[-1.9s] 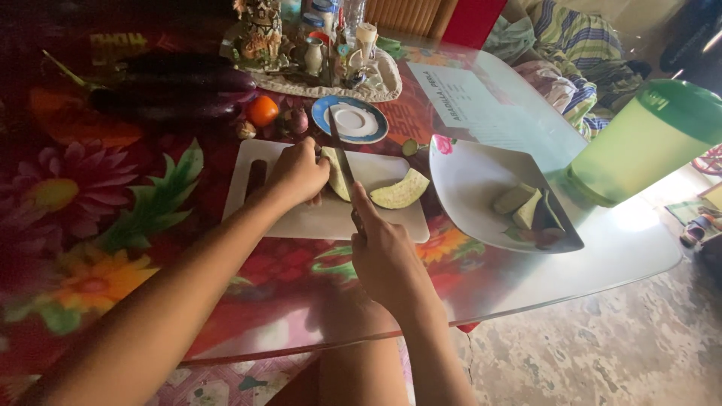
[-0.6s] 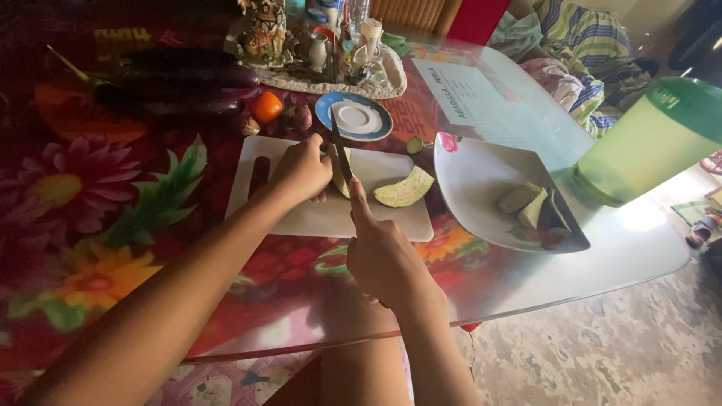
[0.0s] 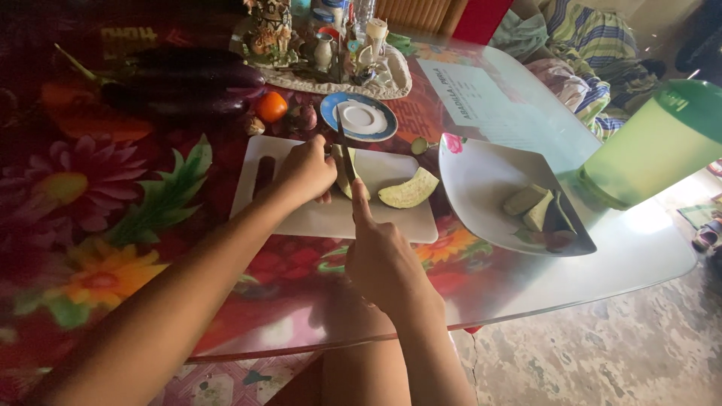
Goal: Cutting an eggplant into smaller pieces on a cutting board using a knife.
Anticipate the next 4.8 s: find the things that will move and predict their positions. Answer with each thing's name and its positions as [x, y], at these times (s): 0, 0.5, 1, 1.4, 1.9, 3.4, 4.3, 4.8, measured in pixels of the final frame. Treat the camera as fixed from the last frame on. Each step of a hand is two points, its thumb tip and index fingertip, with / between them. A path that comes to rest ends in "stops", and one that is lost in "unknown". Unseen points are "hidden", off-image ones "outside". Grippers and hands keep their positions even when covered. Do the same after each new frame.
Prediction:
black-handled kitchen knife: [353, 183] [351, 183] [353, 185] [351, 186] [351, 187] [355, 199] [356, 210] [352, 209]
left hand: [332, 158]/[325, 149] [332, 157]/[326, 160] [331, 159]/[325, 154] [332, 159]/[324, 161] [340, 157]/[325, 164] [337, 160]/[321, 154] [346, 165]/[326, 157] [343, 166]/[324, 153]
right hand: [360, 250]/[364, 182] [359, 247]/[364, 184] [355, 253]/[363, 185] [351, 250]/[363, 186] [352, 255]/[362, 185] [353, 241]/[363, 181] [358, 258]/[359, 196] [357, 253]/[357, 193]

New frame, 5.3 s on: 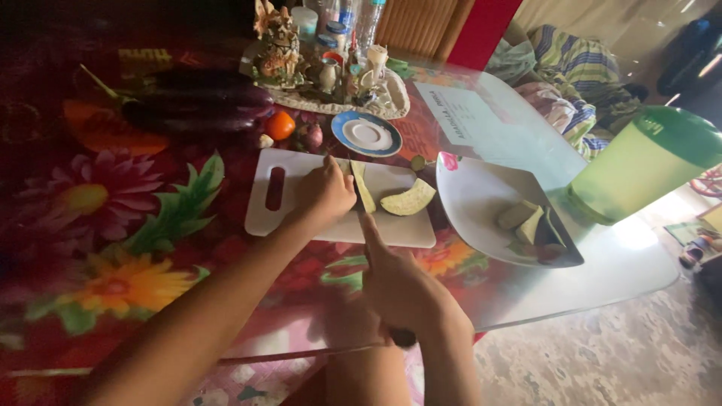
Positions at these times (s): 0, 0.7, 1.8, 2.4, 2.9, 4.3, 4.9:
black-handled kitchen knife: [367, 226] [364, 208] [366, 208] [361, 205] [363, 208] [367, 229] [361, 211]
pale eggplant wedge: [358, 185] [360, 183] [354, 171] [352, 166] stops
left hand: [349, 176]/[331, 165] [356, 173]/[337, 174] [348, 161]/[333, 160] [353, 165]/[335, 162] [353, 167]/[329, 160] [354, 166]/[334, 150] [357, 160]/[336, 159]
right hand: [373, 283]/[369, 215] [362, 239]/[367, 193] [369, 240]/[373, 197] [369, 242]/[369, 194] [362, 242]/[369, 194] [375, 268]/[375, 213] [362, 247]/[364, 216]

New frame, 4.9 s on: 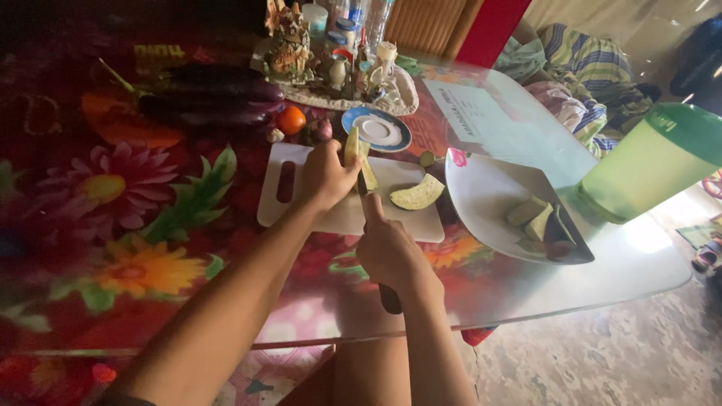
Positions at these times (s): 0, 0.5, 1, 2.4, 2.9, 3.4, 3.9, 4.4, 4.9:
black-handled kitchen knife: [367, 205] [370, 218] [371, 235] [423, 185] [418, 185] [423, 187] [473, 186] [577, 227] [573, 229]
pale eggplant wedge: [359, 158] [353, 154] [354, 155] [359, 158] [359, 152] [362, 148] [429, 142] [512, 177] [532, 193]
left hand: [362, 156]/[341, 155] [356, 152]/[338, 151] [355, 151]/[336, 149] [369, 163]/[334, 135] [379, 168]/[333, 132] [369, 168]/[345, 140] [426, 162]/[405, 134] [513, 200]/[495, 175] [526, 196]/[507, 173]
right hand: [367, 241]/[369, 211] [372, 246]/[369, 217] [373, 272]/[370, 224] [412, 203]/[431, 166] [405, 207]/[429, 171] [409, 205]/[432, 172] [458, 202]/[487, 172] [557, 239]/[587, 212] [557, 242]/[586, 217]

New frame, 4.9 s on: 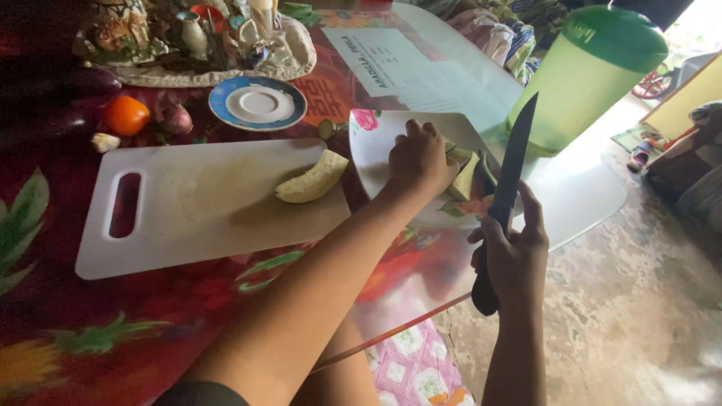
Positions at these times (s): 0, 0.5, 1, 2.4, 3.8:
black-handled kitchen knife: [503, 201] [492, 200] [422, 188] [241, 221] [238, 204]
pale eggplant wedge: [456, 158] [422, 161] stops
curved pale eggplant wedge: [314, 180] [314, 180] [317, 175] [222, 168] [212, 170]
left hand: [450, 162]/[425, 137] [408, 142]/[380, 107] [343, 199]/[312, 135] [239, 180]/[224, 136] [232, 181]/[224, 133]
right hand: [486, 221]/[516, 182] [476, 217]/[508, 178] [407, 213]/[432, 164] [244, 258]/[243, 194] [249, 240]/[240, 185]

